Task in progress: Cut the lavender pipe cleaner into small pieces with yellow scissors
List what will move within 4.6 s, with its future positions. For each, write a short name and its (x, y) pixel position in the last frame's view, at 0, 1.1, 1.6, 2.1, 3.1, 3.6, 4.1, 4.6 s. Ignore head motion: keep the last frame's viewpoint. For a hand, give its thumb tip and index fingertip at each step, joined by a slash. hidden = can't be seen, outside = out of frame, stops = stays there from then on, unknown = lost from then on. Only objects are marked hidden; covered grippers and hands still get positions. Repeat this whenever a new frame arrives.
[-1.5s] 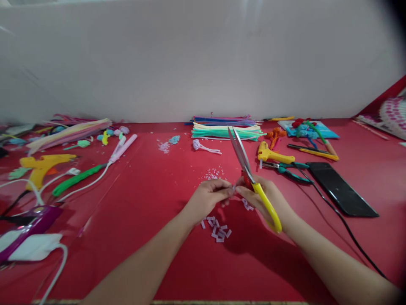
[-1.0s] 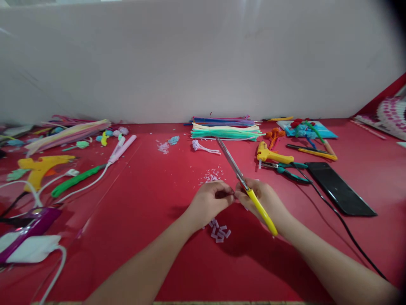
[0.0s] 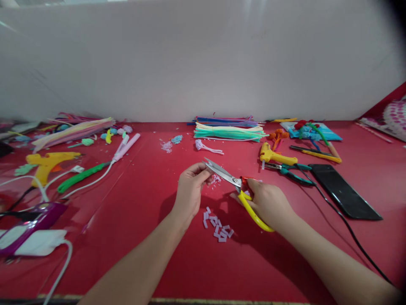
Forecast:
yellow-handled scissors: (240, 186) (245, 181) (255, 180) (253, 186) (249, 189) (250, 188) (245, 186) (239, 186)
short lavender pipe cleaner piece: (209, 166) (211, 165) (238, 192) hidden hidden hidden hidden hidden
short lavender pipe cleaner piece: (226, 227) (226, 227) (226, 227) (226, 227) (236, 198) (238, 197) (224, 173) (209, 167)
left hand: (212, 171)/(212, 172) (212, 170)/(214, 169) (238, 193)/(242, 197) (229, 190)/(231, 196) (236, 198)/(234, 200) (235, 198)/(239, 199) (225, 179)/(224, 180) (211, 172)/(212, 174)
right hand: (239, 194)/(250, 194) (242, 189)/(255, 189) (241, 189)/(242, 193) (256, 188)/(260, 194) (243, 201)/(244, 204) (244, 198)/(246, 201) (240, 195)/(248, 194) (238, 194)/(249, 193)

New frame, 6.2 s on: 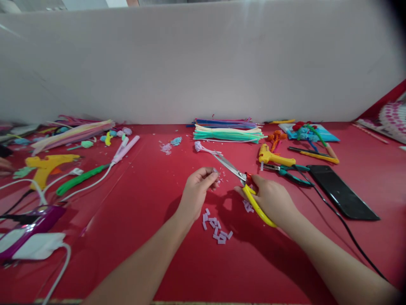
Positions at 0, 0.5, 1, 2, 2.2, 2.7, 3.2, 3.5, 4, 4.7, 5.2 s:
yellow-handled scissors: (245, 182) (255, 187) (245, 194) (239, 189) (240, 189) (240, 188) (240, 188) (241, 189) (240, 188) (242, 186) (250, 185)
short lavender pipe cleaner piece: (215, 171) (237, 195) (237, 198) (210, 167) (210, 167) (210, 167) (210, 167) (210, 167) (209, 167) (210, 166) (230, 183)
left hand: (218, 175)/(220, 176) (238, 198)/(238, 205) (235, 202)/(238, 204) (213, 173)/(212, 172) (212, 172)/(212, 172) (212, 173)/(212, 171) (212, 173)/(212, 171) (213, 172)/(211, 171) (212, 172)/(211, 171) (212, 171)/(212, 170) (229, 184)/(231, 188)
right hand: (242, 189)/(252, 190) (242, 194)/(244, 197) (242, 200)/(247, 201) (236, 196)/(247, 196) (237, 197)/(248, 196) (237, 197)/(250, 197) (237, 197)/(251, 198) (238, 196)/(251, 199) (237, 198)/(251, 197) (239, 194)/(254, 197) (242, 189)/(244, 192)

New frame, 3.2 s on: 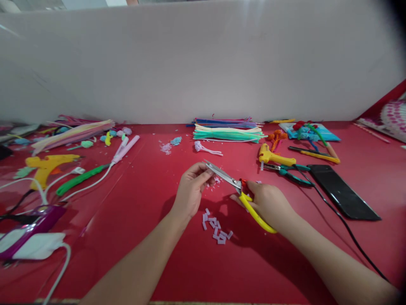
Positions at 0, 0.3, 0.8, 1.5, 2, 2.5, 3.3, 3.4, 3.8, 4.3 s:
yellow-handled scissors: (240, 188) (241, 189) (240, 188) (242, 186) (250, 185) (247, 192) (238, 189) stops
short lavender pipe cleaner piece: (209, 167) (209, 167) (209, 167) (210, 166) (230, 183) (238, 196) (208, 167) stops
left hand: (212, 173)/(211, 171) (212, 172)/(211, 171) (212, 172)/(211, 171) (211, 171)/(212, 170) (229, 184)/(231, 188) (235, 201)/(239, 203) (209, 173)/(210, 174) stops
right hand: (237, 197)/(251, 198) (238, 196)/(251, 199) (237, 198)/(251, 197) (239, 194)/(254, 197) (242, 189)/(244, 192) (242, 197)/(245, 200) (236, 197)/(249, 196) (236, 197)/(249, 196) stops

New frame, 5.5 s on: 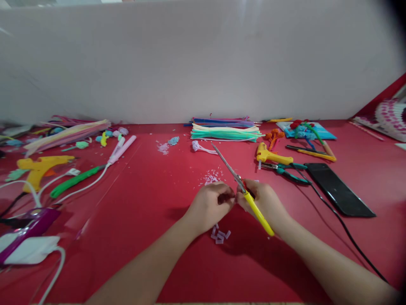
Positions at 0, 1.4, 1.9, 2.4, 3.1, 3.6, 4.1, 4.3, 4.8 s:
yellow-handled scissors: (245, 191) (241, 188) (240, 188) (239, 188) (239, 187) (252, 186) (249, 185) (255, 180) (249, 180)
short lavender pipe cleaner piece: (235, 197) (207, 167) (206, 167) (206, 166) (206, 165) (226, 186) (236, 195) hidden hidden
short lavender pipe cleaner piece: (228, 235) (228, 235) (228, 235) (228, 235) (228, 235) (228, 235) (228, 235) (228, 235) (230, 215)
left hand: (231, 200)/(234, 202) (209, 171)/(212, 172) (209, 171)/(212, 172) (208, 171)/(209, 174) (209, 171)/(210, 172) (225, 187)/(226, 190) (230, 195)/(232, 198) (221, 186)/(219, 195) (232, 231)/(229, 229)
right hand: (240, 198)/(244, 200) (238, 196)/(249, 195) (237, 195)/(251, 196) (237, 198)/(249, 196) (237, 195)/(252, 197) (240, 189)/(242, 192) (245, 191)/(245, 195) (256, 187)/(262, 195) (253, 184)/(256, 188)

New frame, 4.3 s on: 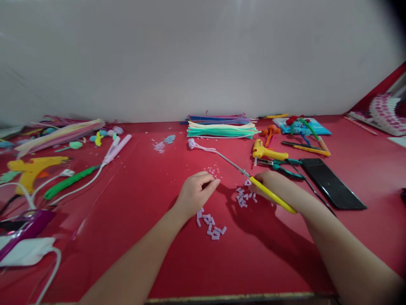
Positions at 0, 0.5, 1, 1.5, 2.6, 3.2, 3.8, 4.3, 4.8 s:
yellow-handled scissors: (250, 177) (245, 177) (243, 182) (239, 185) (236, 183) (232, 186) (231, 187) (232, 186) (239, 182)
short lavender pipe cleaner piece: (224, 230) (225, 211) (227, 192) (229, 190) (204, 167) (200, 165) (201, 166) (201, 165) (216, 173)
left hand: (216, 183)/(214, 192) (227, 227)/(223, 225) (226, 192)/(227, 195) (228, 191)/(229, 194) (204, 171)/(205, 170) (203, 170)/(203, 169) (202, 170)/(202, 168) (202, 170)/(203, 167) (216, 177)/(219, 178)
right hand: (251, 184)/(257, 191) (248, 180)/(251, 184) (237, 192)/(237, 195) (233, 194)/(235, 196) (230, 192)/(242, 190) (229, 194)/(240, 193) (227, 194)/(241, 194) (230, 193)/(244, 195) (233, 186)/(239, 189)

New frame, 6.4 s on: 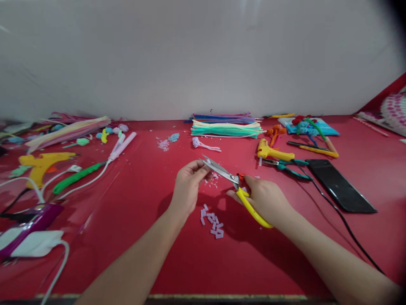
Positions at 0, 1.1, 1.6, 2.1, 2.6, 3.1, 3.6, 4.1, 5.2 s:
yellow-handled scissors: (238, 184) (237, 185) (243, 178) (253, 178) (247, 183) (236, 184) (237, 185) (237, 185) (243, 180)
short lavender pipe cleaner piece: (207, 164) (206, 162) (209, 163) (236, 192) (231, 191) (206, 165) (206, 162) (205, 162) (217, 168)
left hand: (210, 168)/(211, 168) (208, 167)/(209, 166) (210, 168)/(212, 166) (235, 192)/(236, 198) (233, 193)/(233, 194) (208, 170)/(208, 171) (209, 169)/(209, 169) (208, 169)/(210, 169) (216, 171)/(219, 174)

